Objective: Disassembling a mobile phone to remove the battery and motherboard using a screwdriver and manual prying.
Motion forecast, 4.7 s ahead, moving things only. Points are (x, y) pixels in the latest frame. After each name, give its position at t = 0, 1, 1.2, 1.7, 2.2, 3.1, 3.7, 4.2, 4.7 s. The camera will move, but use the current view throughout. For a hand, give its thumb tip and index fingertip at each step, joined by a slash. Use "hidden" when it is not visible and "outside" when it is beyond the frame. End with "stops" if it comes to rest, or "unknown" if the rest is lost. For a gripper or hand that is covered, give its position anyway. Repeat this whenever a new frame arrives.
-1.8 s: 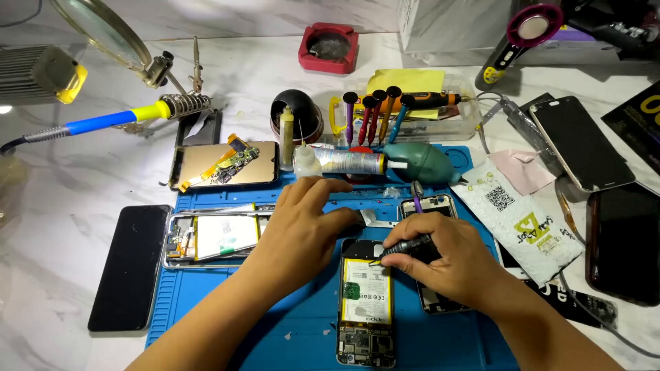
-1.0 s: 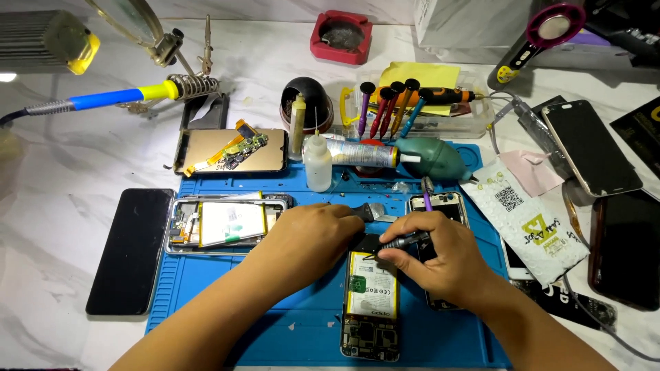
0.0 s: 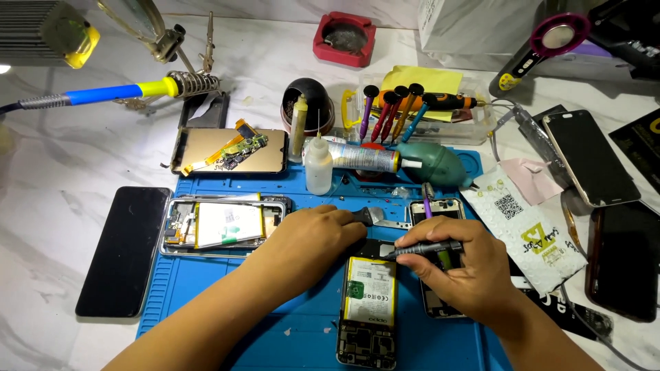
dark grey precision screwdriver: (423, 248) (403, 242) (399, 241) (396, 241) (399, 237) (397, 242) (394, 244) (394, 255) (448, 220)
opened phone with white battery and exposed motherboard: (369, 303) (379, 302) (379, 302) (380, 302) (380, 302) (381, 302) stops
left hand: (339, 246)/(352, 241) (362, 242)/(371, 228) (362, 243)/(370, 233) (362, 245)/(368, 237) (362, 243)/(370, 231) (361, 244)/(373, 227) (361, 244)/(372, 225) (360, 246)/(371, 227) (363, 248)/(370, 232)
right hand: (402, 263)/(430, 235) (384, 256)/(402, 226) (380, 254)/(399, 228) (377, 255)/(389, 228) (384, 251)/(401, 224) (385, 258)/(399, 228) (388, 263)/(396, 231) (390, 263)/(384, 246) (425, 233)/(440, 193)

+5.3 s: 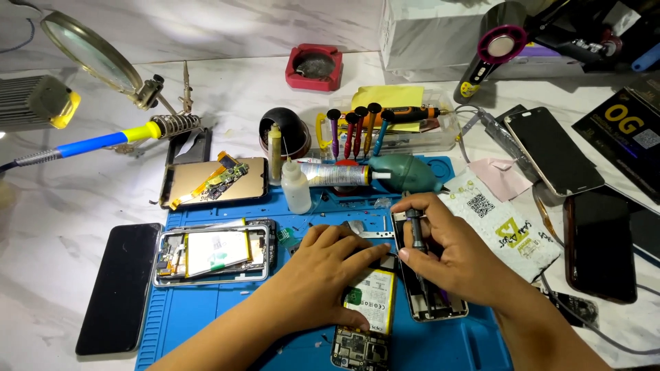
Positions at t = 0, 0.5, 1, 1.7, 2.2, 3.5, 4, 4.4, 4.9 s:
dark grey precision screwdriver: (417, 235) (422, 231) (431, 223) (433, 222) (429, 224) (408, 232) (419, 219) (405, 235) (385, 276)
opened phone with white battery and exposed motherboard: (368, 310) (356, 311) (358, 310) (356, 310) (341, 288) stops
left hand: (368, 335)/(388, 250) (358, 335)/(359, 254) (356, 333)/(377, 253) (376, 319)/(374, 244) (324, 247)/(341, 223) (349, 302)/(352, 250) (356, 333)/(378, 252) (356, 257)/(337, 256) (309, 221)/(327, 221)
right hand: (400, 249)/(391, 212) (404, 244)/(398, 205) (409, 237)/(407, 197) (412, 236)/(411, 197) (408, 238)/(406, 199) (402, 244)/(401, 200) (414, 228)/(410, 192) (396, 240)/(385, 229) (414, 222)/(415, 206)

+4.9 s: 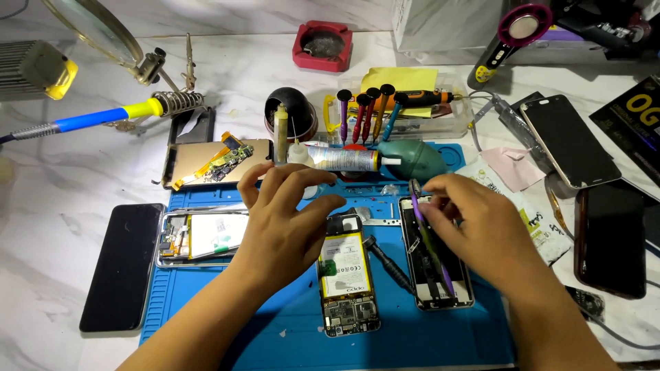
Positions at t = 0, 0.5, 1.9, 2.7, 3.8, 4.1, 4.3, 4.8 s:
white-framed phone screen panel with black back: (435, 253) (435, 253) (429, 260) (413, 228) stops
purple and green toothbrush: (431, 244) (426, 228) (370, 245) stops
small silver metal bracket: (414, 245) (414, 245) (404, 252) hidden hidden hidden (366, 265) (375, 252)
left hand: (318, 206)/(337, 207) (367, 257)/(368, 256) (350, 235)/(346, 238) (343, 295)/(341, 265) (355, 299)/(350, 262) (360, 282)/(356, 270) (362, 270)/(362, 262) (367, 250)/(372, 245)
right hand: (425, 210)/(427, 194) (423, 236)/(419, 212) (413, 246)/(409, 248) (363, 298)/(362, 298) (364, 301)/(364, 299) (361, 286)/(371, 287) (367, 272)/(374, 269) (375, 258)/(380, 255)

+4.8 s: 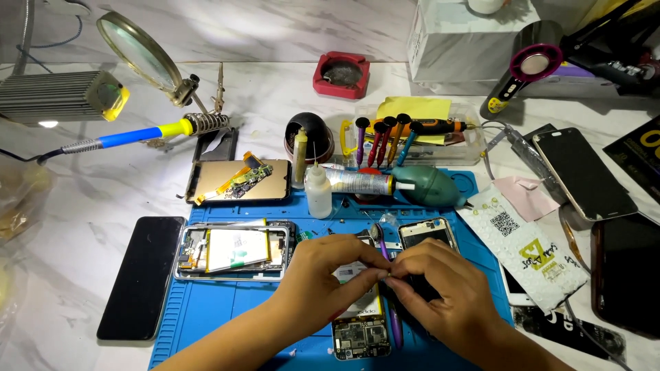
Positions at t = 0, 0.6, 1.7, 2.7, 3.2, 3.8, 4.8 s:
dark grey precision screwdriver: (396, 268) (396, 268) hidden hidden hidden hidden (403, 289)
left hand: (381, 271)/(386, 265) (390, 276)/(386, 267) (369, 268)/(368, 263) (366, 315)/(393, 256) (368, 319)/(393, 254) (369, 324)/(394, 251) (365, 283)/(383, 242)
right hand: (388, 279)/(393, 276) (397, 270)/(398, 268) (382, 279)/(384, 274) (383, 321)/(394, 319) (379, 319)/(391, 321) (387, 319)/(400, 319) (416, 272)/(406, 266)

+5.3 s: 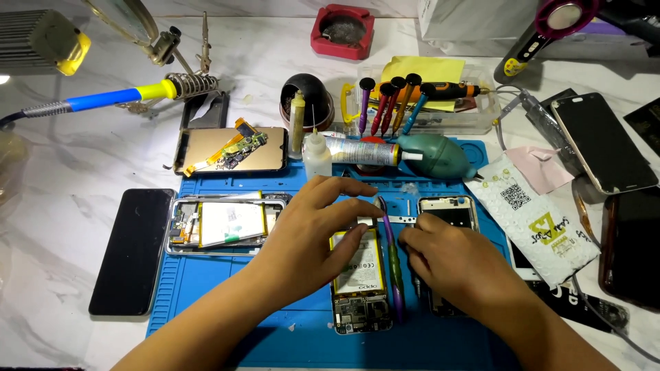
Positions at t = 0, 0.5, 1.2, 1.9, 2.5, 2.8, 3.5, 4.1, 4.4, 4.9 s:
dark grey precision screwdriver: (417, 280) (404, 234) (456, 207) (506, 199) (497, 197) (494, 195) (487, 177) (494, 199) (494, 203) (554, 198)
white-framed phone screen panel with black back: (451, 227) (455, 231) (459, 265) (459, 265) (459, 265) (459, 265) (462, 258) (461, 256) (456, 255) (489, 238)
black plastic phone cover strip: hidden hidden (463, 306) (463, 306) (463, 306) (463, 306) (463, 306) (463, 296) (463, 290) (464, 279)
left hand: (361, 224)/(380, 213) (368, 229)/(382, 219) (406, 282)/(413, 279) (449, 310)/(454, 313) (456, 311)/(447, 318) (443, 314)/(441, 314) (411, 289)/(426, 289) (444, 304)/(445, 304) (434, 302)/(445, 300) (447, 297)/(460, 297)
right hand: (413, 251)/(412, 251) (402, 264)/(396, 247) (452, 211)/(452, 168) (486, 217)/(514, 171) (480, 215)/(503, 171) (478, 213)/(499, 170) (465, 217)/(484, 212) (462, 213)/(488, 192) (459, 218)/(489, 197) (508, 203)/(563, 191)

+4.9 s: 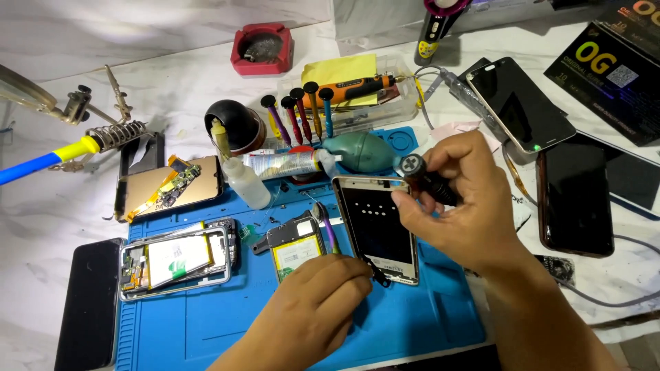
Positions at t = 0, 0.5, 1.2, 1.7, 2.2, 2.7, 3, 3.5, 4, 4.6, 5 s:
dark grey precision screwdriver: (429, 180) (466, 171) (508, 154) (402, 171) (399, 166) (391, 167) (398, 196) (392, 252) (397, 265) (391, 271) (391, 275)
white-framed phone screen panel with black back: (377, 230) (401, 220) (420, 182) (356, 227) (369, 219) (366, 223) (360, 229) stops
black plastic phone cover strip: (375, 271) (349, 263) (343, 259) hidden hidden hidden hidden hidden hidden hidden hidden
left hand: (355, 293)/(368, 290) (323, 276)/(329, 280) (315, 289)/(322, 297) (347, 277)/(345, 278) (360, 283)/(365, 282) (354, 275)/(344, 275) (321, 249)/(322, 243) (336, 263)/(318, 252) (327, 259)/(309, 241) (329, 266)/(311, 254) (332, 268)/(312, 268)
right hand: (395, 193)/(432, 173) (430, 189)/(482, 158) (471, 151)/(539, 145) (381, 181)/(407, 168) (384, 172)/(397, 154) (379, 178)/(374, 156) (387, 201)/(396, 190) (380, 258)/(442, 236) (396, 286)/(460, 274) (389, 281)/(446, 274) (376, 286)/(451, 281)

